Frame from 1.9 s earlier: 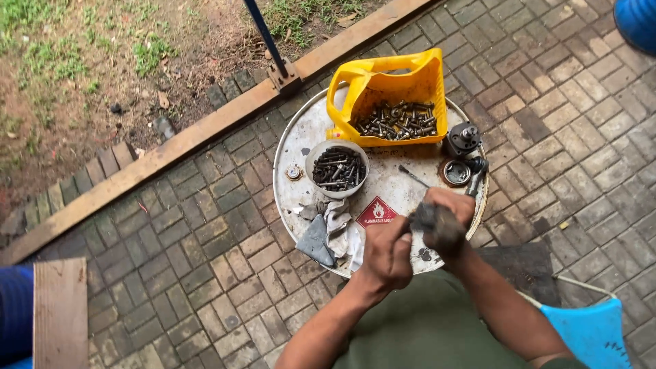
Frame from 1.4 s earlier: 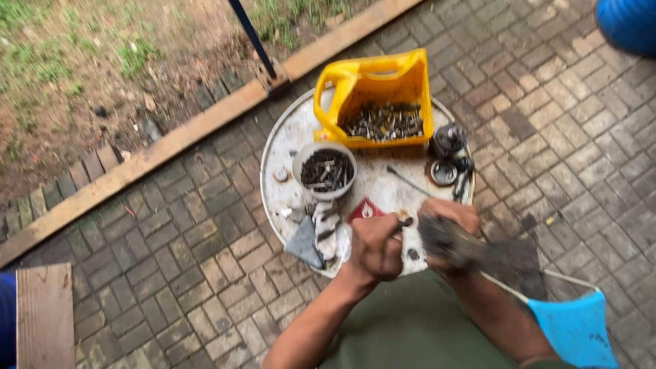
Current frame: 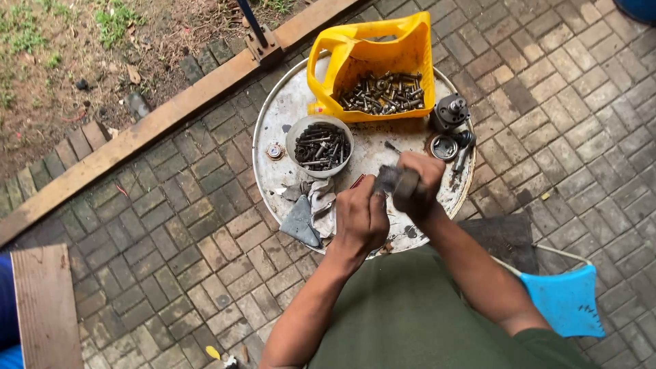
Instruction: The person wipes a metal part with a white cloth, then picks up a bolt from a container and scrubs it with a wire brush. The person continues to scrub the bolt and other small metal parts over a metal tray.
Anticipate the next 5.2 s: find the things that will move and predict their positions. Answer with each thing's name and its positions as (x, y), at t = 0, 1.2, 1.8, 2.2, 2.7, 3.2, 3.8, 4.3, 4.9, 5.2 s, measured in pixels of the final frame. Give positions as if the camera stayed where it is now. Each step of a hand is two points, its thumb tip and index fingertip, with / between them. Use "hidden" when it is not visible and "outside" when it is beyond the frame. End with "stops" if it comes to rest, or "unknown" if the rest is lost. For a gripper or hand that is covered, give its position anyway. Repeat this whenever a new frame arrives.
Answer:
wooden wire brush: (399, 183) (399, 152) (412, 157) (422, 185) (442, 197) (505, 157) (513, 141) (513, 114) (484, 149) (466, 145)
dark socket-head bolt: (375, 188) (355, 175) (359, 173) (386, 183) (397, 199) (423, 190) (495, 171) (482, 199) (486, 222) (459, 209)
left hand: (375, 195)/(378, 206) (356, 190)/(361, 199) (361, 195)/(369, 205) (387, 205)/(389, 222) (394, 215)/(388, 229) (422, 201)/(419, 216) (498, 178)/(496, 193) (496, 210)/(505, 227) (470, 216)/(500, 228) (449, 207)/(472, 211)
right hand: (403, 175)/(407, 183) (413, 148)/(406, 165) (433, 160)/(412, 169) (423, 187)/(418, 198) (431, 186)/(427, 202) (531, 147)/(472, 176) (515, 136)/(491, 172) (554, 92)/(517, 136) (484, 211)/(483, 195) (455, 200)/(458, 185)

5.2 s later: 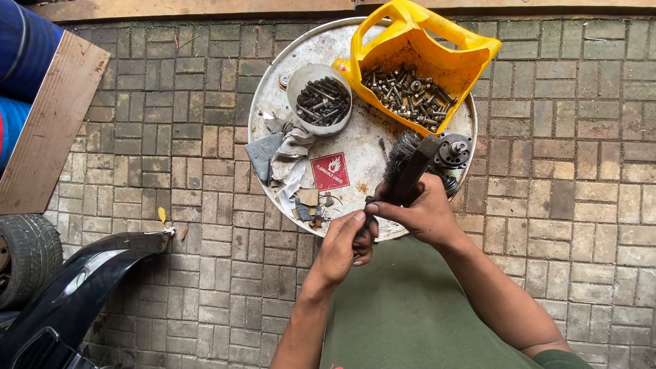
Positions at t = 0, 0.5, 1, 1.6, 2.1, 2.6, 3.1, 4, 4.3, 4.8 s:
wooden wire brush: (410, 170) (395, 167) (386, 146) (397, 152) (392, 145) (391, 172) (400, 184) (400, 155) (406, 147) (405, 141)
dark socket-head bolt: (367, 219) (340, 171) (345, 168) (351, 175) (354, 182) (360, 185) (370, 183) (359, 165) (362, 151) (367, 152)
left hand: (363, 213)/(379, 231) (338, 179)/(340, 208) (344, 177)/(341, 204) (348, 184)/(353, 220) (349, 192)/(352, 229) (360, 194)/(357, 229) (366, 190)/(364, 228) (358, 175)/(355, 211) (360, 162)/(360, 194) (364, 162)/(358, 194)
right hand: (366, 208)/(379, 199) (417, 170)/(402, 184) (404, 155)/(404, 159) (419, 156)/(405, 169) (411, 151)/(408, 159) (411, 173)/(403, 175) (421, 174)/(408, 177) (421, 149)/(410, 170) (430, 152)/(416, 162) (424, 145)/(414, 156)

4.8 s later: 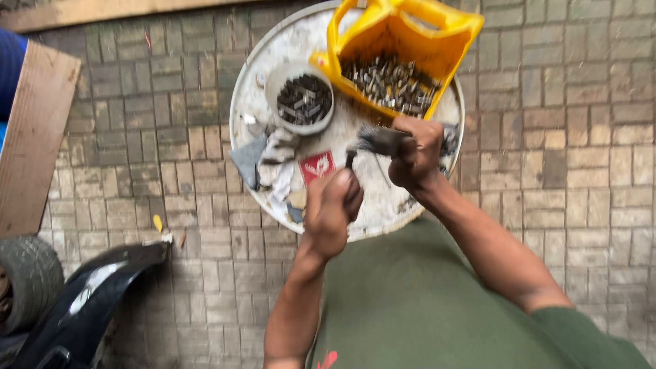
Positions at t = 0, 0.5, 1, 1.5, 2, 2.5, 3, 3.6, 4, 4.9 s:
wooden wire brush: (388, 141) (450, 139) (461, 157) (475, 131) (447, 227) (425, 146) (397, 127) (424, 158) (418, 182) (398, 149)
dark socket-head bolt: (350, 161) (376, 198) (383, 200) (385, 197) (379, 176) (362, 175) (357, 187) (352, 168) (384, 187) (368, 190)
left hand: (347, 173)/(344, 205) (371, 207)/(371, 240) (382, 205)/(400, 239) (376, 206)/(399, 227) (376, 189)/(379, 218) (356, 185)/(369, 224) (353, 197)/(353, 234) (357, 182)/(360, 217) (378, 193)/(385, 227) (365, 201)/(362, 235)
right hand: (408, 147)/(400, 154) (395, 206)/(400, 177) (393, 201)/(388, 194) (392, 197)/(405, 183) (398, 213)/(431, 209) (447, 146)/(434, 160) (411, 137)/(420, 145) (423, 152)/(418, 167) (428, 181)/(413, 177) (416, 157)/(419, 159)

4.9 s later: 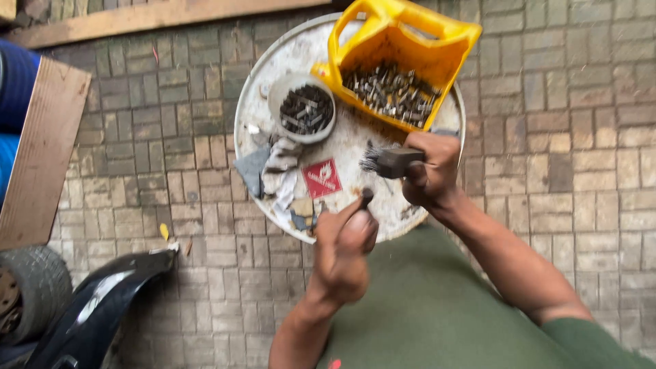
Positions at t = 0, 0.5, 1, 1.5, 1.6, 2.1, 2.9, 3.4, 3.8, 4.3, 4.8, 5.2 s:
wooden wire brush: (395, 161) (419, 182) (439, 157) (506, 174) (513, 171) (450, 159) (481, 202) (416, 155) (439, 168) (444, 163) (413, 147) (497, 180)
dark socket-head bolt: (365, 202) (384, 197) (365, 210) (392, 225) (396, 229) (386, 198) (366, 173) (359, 181) (383, 169) (368, 179) (380, 205) (365, 178)
left hand: (362, 213)/(360, 246) (383, 201)/(380, 233) (361, 225)/(368, 257) (382, 237)/(407, 273) (386, 239)/(411, 277) (380, 210)/(396, 239) (360, 190)/(370, 210) (356, 199)/(362, 221) (380, 183)/(385, 194) (361, 196)/(371, 214) (378, 224)/(379, 242) (363, 191)/(365, 214)
right hand: (412, 169)/(416, 169) (407, 163)/(422, 183) (466, 155)/(424, 156) (413, 246)/(414, 208) (401, 241)/(405, 219) (402, 224)/(414, 194) (410, 166)/(440, 192) (424, 138)/(409, 170) (429, 167)/(414, 196) (416, 150)/(401, 168) (433, 139)/(402, 144) (495, 163)/(448, 178)

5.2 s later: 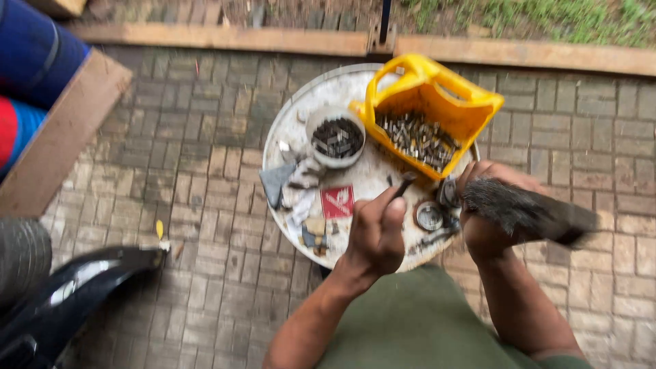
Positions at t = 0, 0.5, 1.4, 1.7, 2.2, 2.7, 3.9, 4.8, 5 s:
wooden wire brush: (525, 211) (486, 185) (474, 216) (473, 197) (461, 194) (488, 198) (557, 230) (563, 243) (557, 244)
dark socket-head bolt: (401, 191) (402, 203) (431, 204) (429, 212) (436, 229) (423, 250) (443, 265) (433, 254) (431, 248)
left hand: (398, 201)/(394, 225) (395, 221)/(398, 242) (419, 219)/(422, 233) (424, 233)/(434, 218) (430, 243)/(424, 247) (414, 268)/(423, 289) (444, 284)/(451, 291) (435, 266)/(431, 277) (433, 261)/(436, 265)
right hand: (527, 193)/(475, 205) (456, 159)/(464, 201) (474, 173)/(472, 213) (457, 171)/(458, 190) (444, 176)/(463, 188) (522, 199)/(481, 184) (456, 266)/(485, 254) (449, 249)/(466, 248) (447, 246)/(471, 251)

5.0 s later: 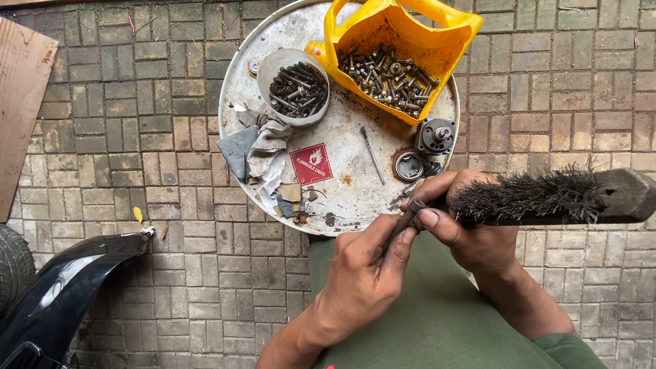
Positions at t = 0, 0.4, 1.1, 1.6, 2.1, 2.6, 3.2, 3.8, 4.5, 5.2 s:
wooden wire brush: (543, 200) (518, 181) (356, 155) (358, 153) (360, 142) (371, 172) (341, 195) (359, 216) (334, 190) (376, 228)
dark socket-head bolt: (406, 219) (393, 208) (346, 168) (320, 141) (350, 170) (345, 208) (294, 245) (262, 217) (274, 222) (286, 215)
left hand: (408, 235)/(412, 237) (404, 221)/(402, 225) (347, 174)/(350, 185) (317, 151)/(324, 165) (349, 181)/(362, 183) (334, 212)/(346, 230) (278, 246)/(282, 249) (245, 213)/(255, 222) (245, 207)/(264, 222) (255, 199)/(266, 220)
right hand: (424, 215)/(449, 215) (411, 193)/(429, 198) (356, 166)/(370, 182) (357, 165)/(380, 171) (355, 159)/(368, 174) (345, 207)/(350, 208) (352, 196)/(353, 204) (364, 229)/(356, 210) (352, 193)/(349, 184) (320, 191)/(348, 209)

